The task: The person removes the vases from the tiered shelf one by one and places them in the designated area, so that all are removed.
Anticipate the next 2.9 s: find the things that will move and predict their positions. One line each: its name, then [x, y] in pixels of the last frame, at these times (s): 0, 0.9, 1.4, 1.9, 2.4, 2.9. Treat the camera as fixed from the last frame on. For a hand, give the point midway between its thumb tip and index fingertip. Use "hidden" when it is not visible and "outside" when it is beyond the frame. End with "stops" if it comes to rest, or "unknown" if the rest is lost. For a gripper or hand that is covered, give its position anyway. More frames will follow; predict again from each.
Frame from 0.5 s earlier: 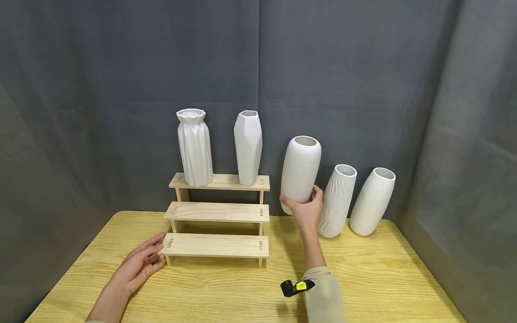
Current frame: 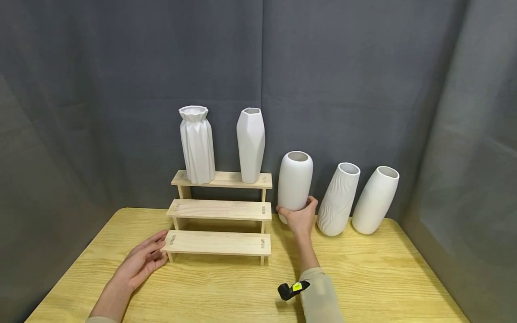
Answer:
right hand: [291, 199] [294, 203] [292, 204] [293, 199] [302, 182] [309, 174]

